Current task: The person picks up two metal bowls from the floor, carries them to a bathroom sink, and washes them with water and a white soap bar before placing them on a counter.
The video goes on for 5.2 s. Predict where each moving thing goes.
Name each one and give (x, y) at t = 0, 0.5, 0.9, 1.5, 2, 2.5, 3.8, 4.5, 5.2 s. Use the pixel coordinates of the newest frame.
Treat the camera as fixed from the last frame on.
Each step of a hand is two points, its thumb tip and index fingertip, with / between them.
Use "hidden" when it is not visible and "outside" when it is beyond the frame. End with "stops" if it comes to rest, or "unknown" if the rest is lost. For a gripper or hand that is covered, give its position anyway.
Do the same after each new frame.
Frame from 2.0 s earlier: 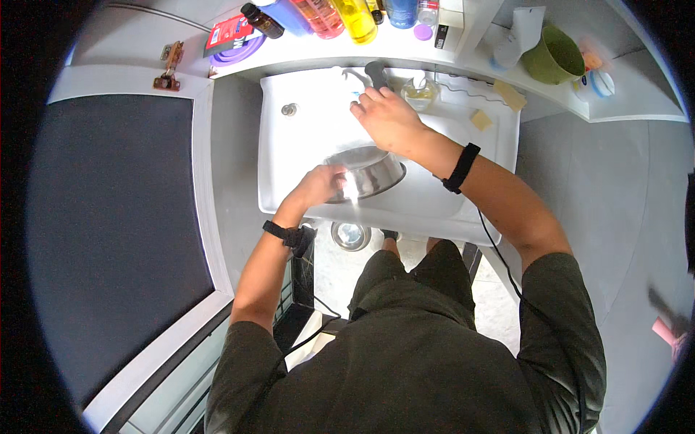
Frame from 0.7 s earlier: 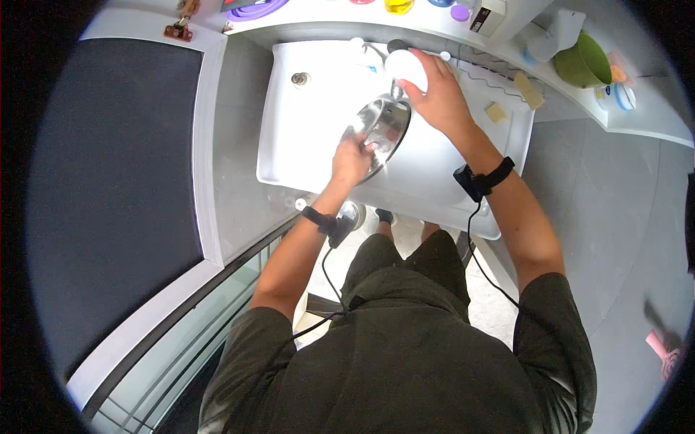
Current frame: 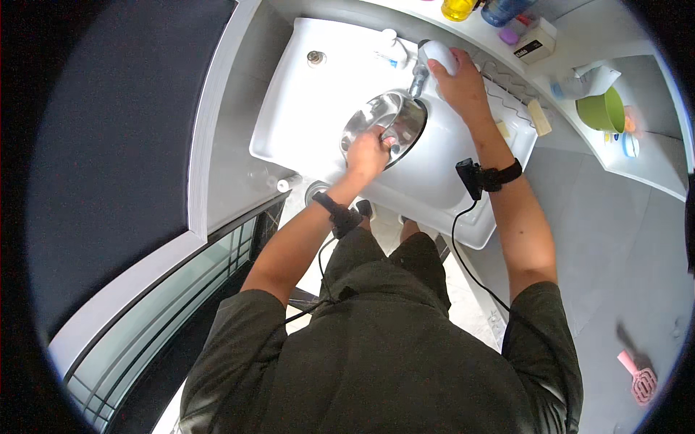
stainless steel pet bowl: (383, 129) (385, 129) (384, 127) (371, 129) (368, 127) (385, 127) (363, 102) (364, 102) (372, 108)
white oval scrub brush: (438, 58) (435, 62) (434, 68) (412, 123) (413, 125) (429, 131) (415, 114) stops
gray faucet lever: (426, 46) (429, 46) (429, 47) (435, 60) stops
left hand: (393, 140)/(383, 134) (395, 139)/(384, 132) (394, 137)/(382, 131) (386, 157)/(382, 150) (377, 164)/(377, 156) (387, 167)/(382, 161) (379, 153)/(389, 130) (364, 149)/(374, 131) (351, 84)/(366, 71)
right hand: (428, 64)/(450, 52) (425, 71)/(449, 53) (427, 77)/(451, 57) (406, 131)/(425, 114) (412, 120)/(415, 119) (425, 136)/(439, 125) (409, 123)/(422, 109) (412, 123)/(426, 106) (412, 118)/(424, 101)

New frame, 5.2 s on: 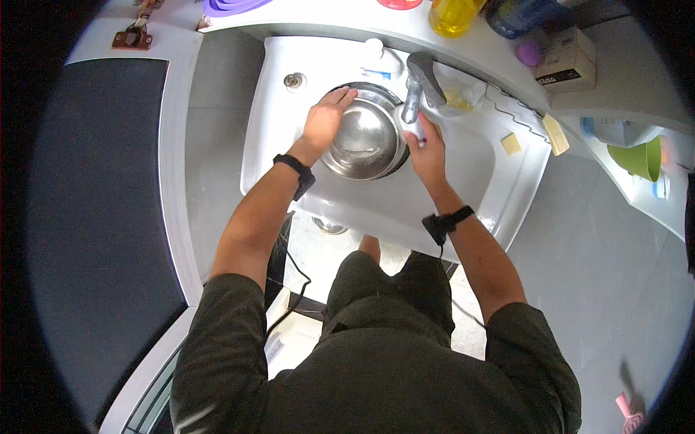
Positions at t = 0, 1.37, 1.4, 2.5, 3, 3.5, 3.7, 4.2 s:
stainless steel pet bowl: (364, 131) (368, 135) (369, 133) (361, 140) (367, 139) (367, 141) (367, 147) (372, 144)
white oval scrub brush: (414, 127) (417, 140) (418, 132) (422, 166) (415, 122) (418, 124) (415, 151) (415, 125)
left hand: (337, 106)/(352, 90) (341, 115)/(350, 94) (333, 117)/(341, 95) (389, 127)/(395, 124) (333, 116)/(335, 99) (340, 108)/(345, 93) (354, 106)/(365, 96) (380, 111)/(392, 105)
right hand: (410, 137)/(422, 115) (424, 154)/(425, 131) (424, 147)/(425, 124) (424, 176)/(426, 153) (417, 133)/(419, 107) (418, 142)/(422, 116) (415, 167)/(419, 141) (416, 139)/(418, 116)

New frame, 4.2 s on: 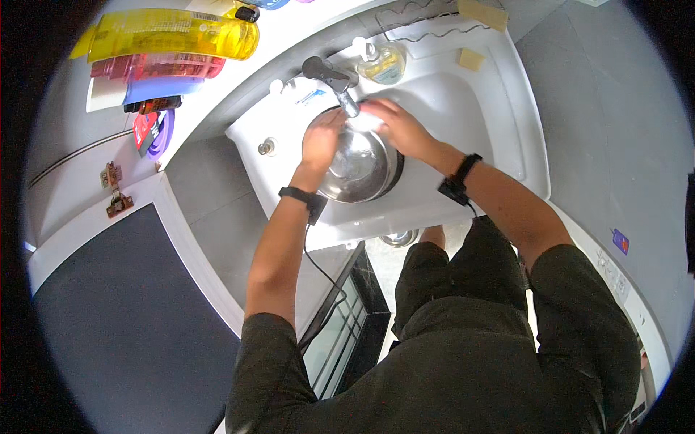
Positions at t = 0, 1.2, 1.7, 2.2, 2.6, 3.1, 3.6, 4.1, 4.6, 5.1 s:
stainless steel pet bowl: (354, 156) (339, 159) (344, 155) (345, 156) (342, 152) (337, 155) (337, 155) (344, 148) (341, 158) (337, 159)
white oval scrub brush: (368, 117) (391, 146) (373, 118) (401, 145) (393, 135) (392, 143) (398, 144) (370, 113) (382, 124) (376, 117)
left hand: (340, 127)/(345, 115) (312, 144)/(314, 127) (325, 138)/(329, 119) (314, 178)/(299, 164) (304, 157)/(301, 136) (309, 152)/(308, 128) (309, 154)/(303, 133) (307, 148)/(304, 128) (325, 138)/(327, 121) (323, 142)/(319, 123)
right hand: (381, 126)/(363, 108) (405, 154)/(388, 133) (387, 123)/(368, 106) (413, 154)/(396, 133) (408, 139)/(390, 120) (402, 145)/(388, 127) (411, 155)/(396, 133) (389, 123)/(372, 104) (393, 130)/(378, 110) (391, 124)/(371, 103)

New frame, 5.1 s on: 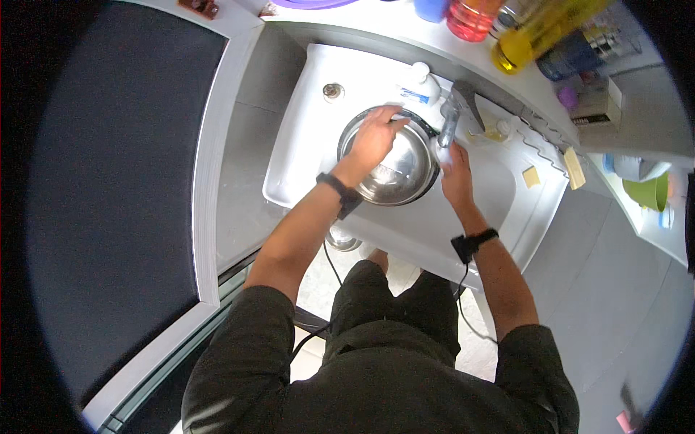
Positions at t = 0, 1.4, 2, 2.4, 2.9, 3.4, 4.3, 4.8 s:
stainless steel pet bowl: (390, 156) (388, 184) (415, 201) (410, 186) (371, 160) (426, 182) (362, 175) (378, 189)
white oval scrub brush: (441, 152) (447, 198) (468, 210) (460, 201) (473, 215) (506, 211) (472, 176) (466, 146)
left hand: (391, 134)/(404, 118) (348, 162)/(351, 154) (415, 237)/(418, 204) (379, 221)/(383, 178) (323, 169)/(329, 164) (375, 186)/(384, 188) (352, 232)/(334, 199) (363, 247)/(368, 221)
right hand: (446, 166)/(449, 141) (459, 191)/(449, 189) (480, 205)/(470, 203) (478, 198)/(464, 191) (485, 213)/(476, 207) (511, 211)/(516, 200) (472, 193)/(483, 152) (461, 152)/(476, 114)

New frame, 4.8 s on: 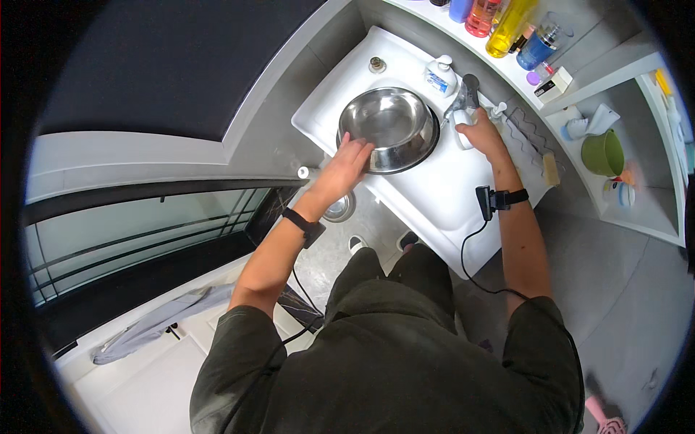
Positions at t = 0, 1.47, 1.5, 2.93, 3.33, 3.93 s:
stainless steel pet bowl: (388, 130) (367, 155) (358, 160) (311, 239) stops
white oval scrub brush: (464, 127) (465, 194) (461, 193) hidden hidden (427, 175)
gray faucet lever: (470, 93) (438, 97) (438, 97) hidden hidden hidden
left hand: (361, 172)/(373, 146) (352, 196)/(353, 174) (346, 200)/(352, 182) (326, 239)/(319, 238) (330, 215)/(325, 216) (317, 222)/(315, 223)
right hand: (458, 127)/(478, 108) (457, 203)/(475, 183) (455, 202)/(473, 183) (397, 191)/(403, 173) unknown

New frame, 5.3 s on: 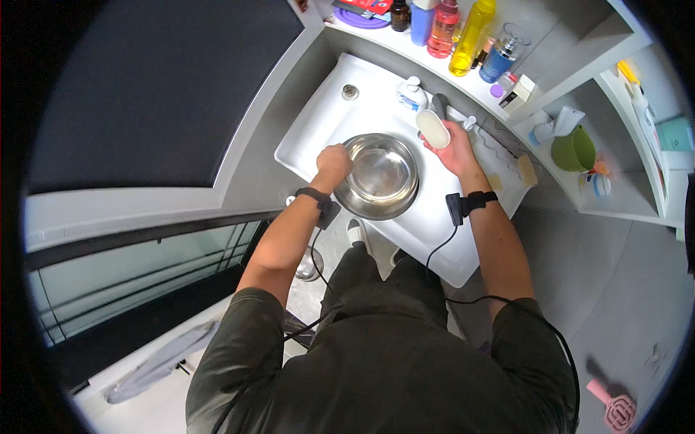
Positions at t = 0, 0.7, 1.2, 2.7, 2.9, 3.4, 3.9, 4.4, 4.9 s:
stainless steel pet bowl: (377, 176) (394, 180) (391, 187) (402, 172) (396, 170) (377, 160) (366, 159) (356, 168) (356, 174)
white oval scrub brush: (432, 129) (433, 123) (415, 174) (397, 188) (414, 178) (438, 187) (438, 191) (411, 164) (411, 159)
left hand: (344, 162)/(340, 160) (370, 163)/(366, 161) (370, 167)/(366, 166) (377, 157)/(372, 153) (374, 155)/(370, 152) (375, 138)/(371, 138) (362, 138)/(359, 132) (337, 146)/(335, 146) (329, 164)/(331, 153)
right hand: (444, 123)/(426, 122) (441, 123)/(434, 116) (414, 180)/(424, 167) (406, 191)/(401, 178) (416, 188)/(416, 173) (435, 195)/(445, 185) (435, 198)/(445, 189) (419, 158)/(413, 155) (416, 150)/(415, 147)

